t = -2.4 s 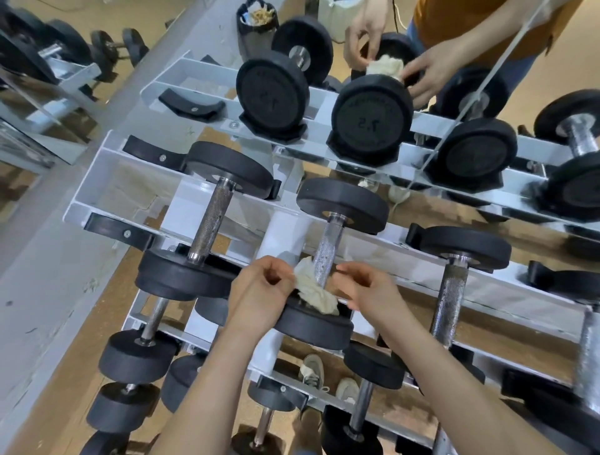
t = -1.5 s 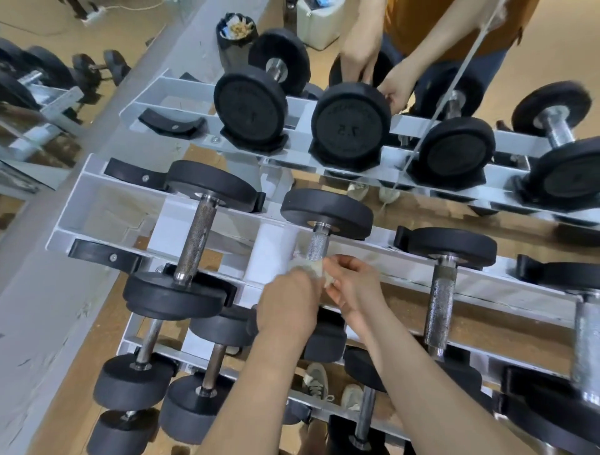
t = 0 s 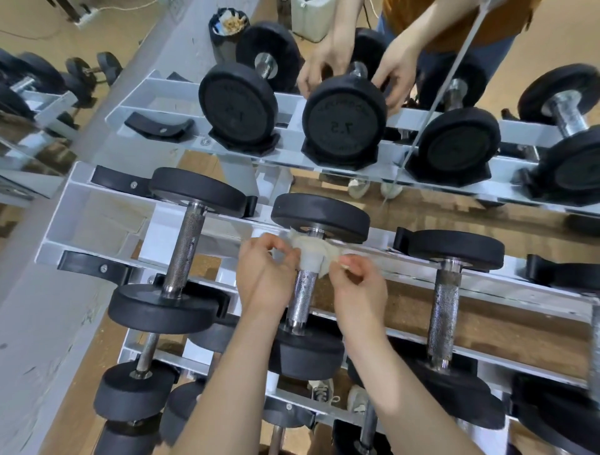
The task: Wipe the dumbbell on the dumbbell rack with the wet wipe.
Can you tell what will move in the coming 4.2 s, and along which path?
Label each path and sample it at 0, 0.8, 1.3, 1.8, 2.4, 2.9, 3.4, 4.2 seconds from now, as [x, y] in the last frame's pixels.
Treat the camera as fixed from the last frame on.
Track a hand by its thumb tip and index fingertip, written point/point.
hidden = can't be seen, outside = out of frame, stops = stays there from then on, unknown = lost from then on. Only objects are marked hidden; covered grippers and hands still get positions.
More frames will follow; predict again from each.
white wet wipe: [314, 252] [297, 295] [290, 307] [284, 277] [283, 299] [293, 247] [290, 242] [313, 255]
left hand: [295, 247]/[288, 250] [287, 309]/[290, 310] [264, 322]/[265, 301] [260, 318]/[261, 299] [260, 323]/[263, 301] [257, 322]/[265, 301] [253, 321]/[264, 302] [258, 322]/[269, 306]
right hand: [333, 263]/[337, 257] [306, 309]/[308, 312] [311, 335]/[291, 329] [314, 267]/[298, 265] [316, 321]/[276, 315] [321, 258]/[294, 253] [318, 246]/[304, 243] [319, 258]/[313, 245]

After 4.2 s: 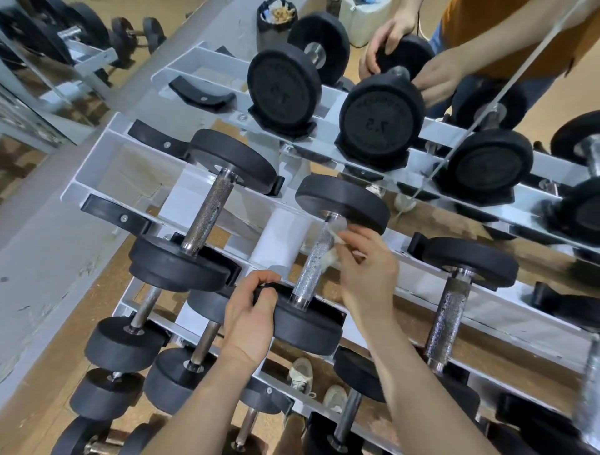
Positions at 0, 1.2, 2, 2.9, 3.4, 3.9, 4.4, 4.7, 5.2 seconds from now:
white wet wipe: [333, 240] [296, 273] [294, 290] [332, 251] [324, 239] [305, 232] [309, 283] [303, 255] [318, 263]
black 7.5 dumbbell: [317, 260] [317, 260] [317, 260] [317, 260] [308, 254] [287, 244] [305, 252] [319, 258] [321, 260]
left hand: [269, 292]/[282, 280] [275, 291]/[281, 278] [275, 293]/[280, 277] [319, 318]/[320, 305] [304, 350]/[313, 315] [260, 338]/[271, 286] [301, 357]/[310, 315] [313, 355]/[333, 329] [318, 262]/[316, 270]
right hand: [338, 243]/[335, 230] [307, 268]/[297, 266] [300, 293]/[298, 295] [341, 252]/[340, 249] [329, 240]/[328, 235] [304, 240]/[301, 238] [320, 281]/[312, 286] [313, 259]/[309, 263] [326, 266]/[315, 259]

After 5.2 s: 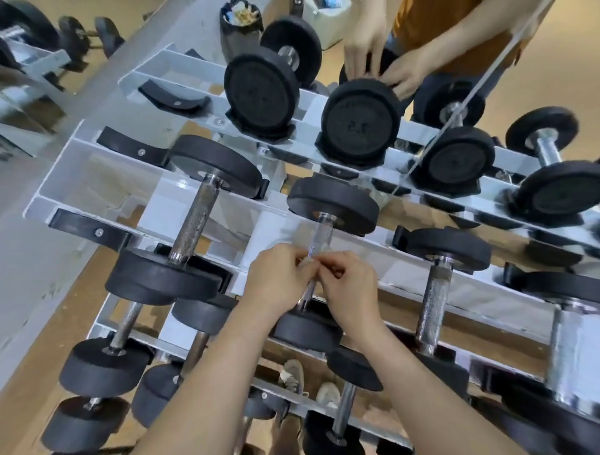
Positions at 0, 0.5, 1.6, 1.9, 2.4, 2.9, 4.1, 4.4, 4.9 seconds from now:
white wet wipe: [312, 262] [321, 223] [311, 265] [296, 287] [284, 291] [313, 304] [333, 220] [307, 243] [302, 255]
left hand: [312, 261]/[311, 269] [303, 224]/[304, 219] [302, 261]/[294, 268] [288, 283]/[289, 291] [262, 289]/[280, 293] [277, 292]/[283, 307] [270, 294]/[287, 282] stops
right hand: [319, 264]/[309, 258] [346, 237]/[342, 232] [321, 287]/[319, 290] [307, 282]/[290, 275] [293, 294]/[295, 302] [325, 311]/[312, 308] [331, 240]/[328, 223] [312, 258]/[303, 245] [315, 263]/[308, 262]

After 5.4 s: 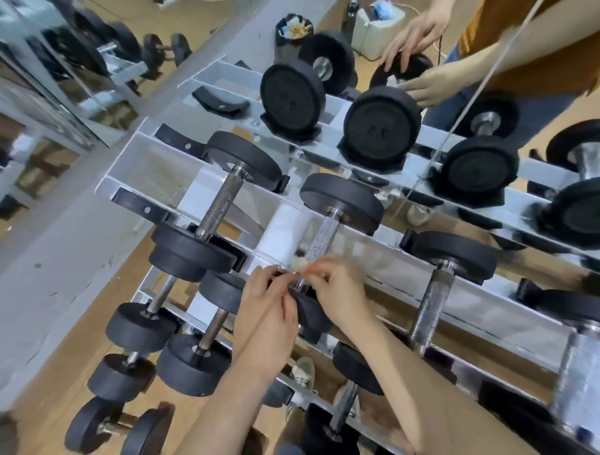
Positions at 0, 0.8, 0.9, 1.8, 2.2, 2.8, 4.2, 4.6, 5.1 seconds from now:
white wet wipe: [299, 273] [343, 259] [360, 276] [453, 332] [438, 309] [425, 312] [450, 308] [431, 322] [421, 315]
left hand: [281, 290]/[294, 279] [312, 302]/[310, 269] [349, 296]/[336, 264] [368, 337]/[404, 345] [372, 324]/[404, 313] [416, 336]/[425, 317] [442, 388]/[381, 321] [438, 386]/[383, 323] [430, 379]/[382, 321]
right hand: [311, 275]/[305, 274] [353, 277]/[349, 263] [374, 292]/[367, 280] [501, 313]/[495, 314] [485, 307]/[484, 306] [445, 333]/[436, 309] [448, 298]/[454, 293] [429, 331]/[419, 328] [432, 314]/[420, 309]

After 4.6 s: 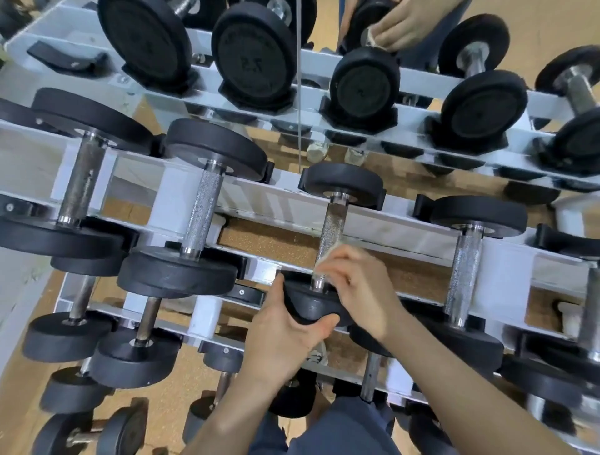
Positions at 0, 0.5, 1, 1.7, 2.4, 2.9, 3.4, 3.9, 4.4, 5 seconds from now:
white wet wipe: [327, 257] [318, 253] [333, 229] [325, 210] [299, 246] [323, 203] [316, 265] [345, 207] [318, 266] [325, 230]
small black dumbbell: [329, 241] [329, 241] [329, 241] [317, 238] [309, 236] [319, 239] [330, 242] [344, 245] [342, 246] [336, 247]
left hand: [335, 316]/[285, 269] [321, 312]/[285, 268] [343, 332]/[336, 280] [280, 327]/[308, 290] [278, 319]/[290, 285] [301, 325]/[315, 291] [324, 325]/[299, 275] [367, 319]/[302, 292] [363, 319]/[304, 291] [360, 307]/[303, 289]
right hand: [326, 266]/[317, 266] [328, 249]/[316, 247] [341, 218]/[336, 213] [336, 214]/[326, 211] [315, 243]/[306, 237] [341, 214]/[334, 206] [331, 271]/[319, 269] [351, 222]/[346, 214] [339, 281]/[329, 280] [345, 258]/[330, 250]

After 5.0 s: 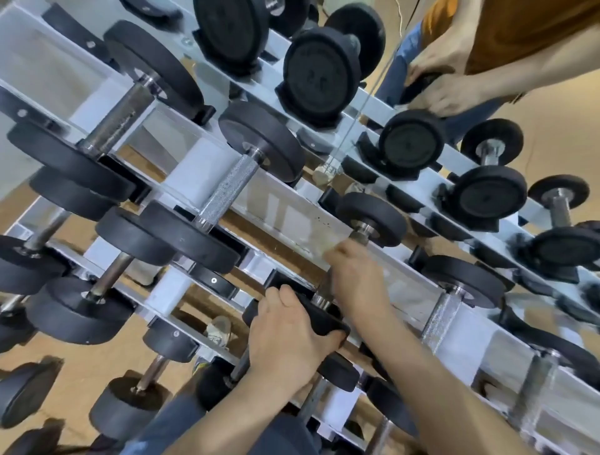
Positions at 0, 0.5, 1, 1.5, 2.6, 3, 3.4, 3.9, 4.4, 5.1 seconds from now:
white wet wipe: [332, 248] [347, 235] [353, 227] [360, 233] [339, 259] [327, 281] [341, 310] [315, 301] [377, 413] [472, 376]
left hand: [349, 326]/[298, 294] [342, 239]/[344, 253] [354, 222]/[353, 230] [354, 224]/[352, 233] [334, 249]/[322, 263] [318, 269]/[319, 274] [337, 298]/[340, 298] [306, 284]/[304, 295] [341, 424]/[348, 403] [442, 351]/[445, 355]
right hand: [342, 279]/[331, 267] [347, 254]/[352, 245] [355, 245]/[351, 250] [363, 245]/[355, 240] [347, 261]/[340, 261] [331, 279]/[330, 279] [339, 311]/[336, 319] [313, 301]/[315, 305] [446, 390]/[441, 398] [515, 377]/[515, 362]

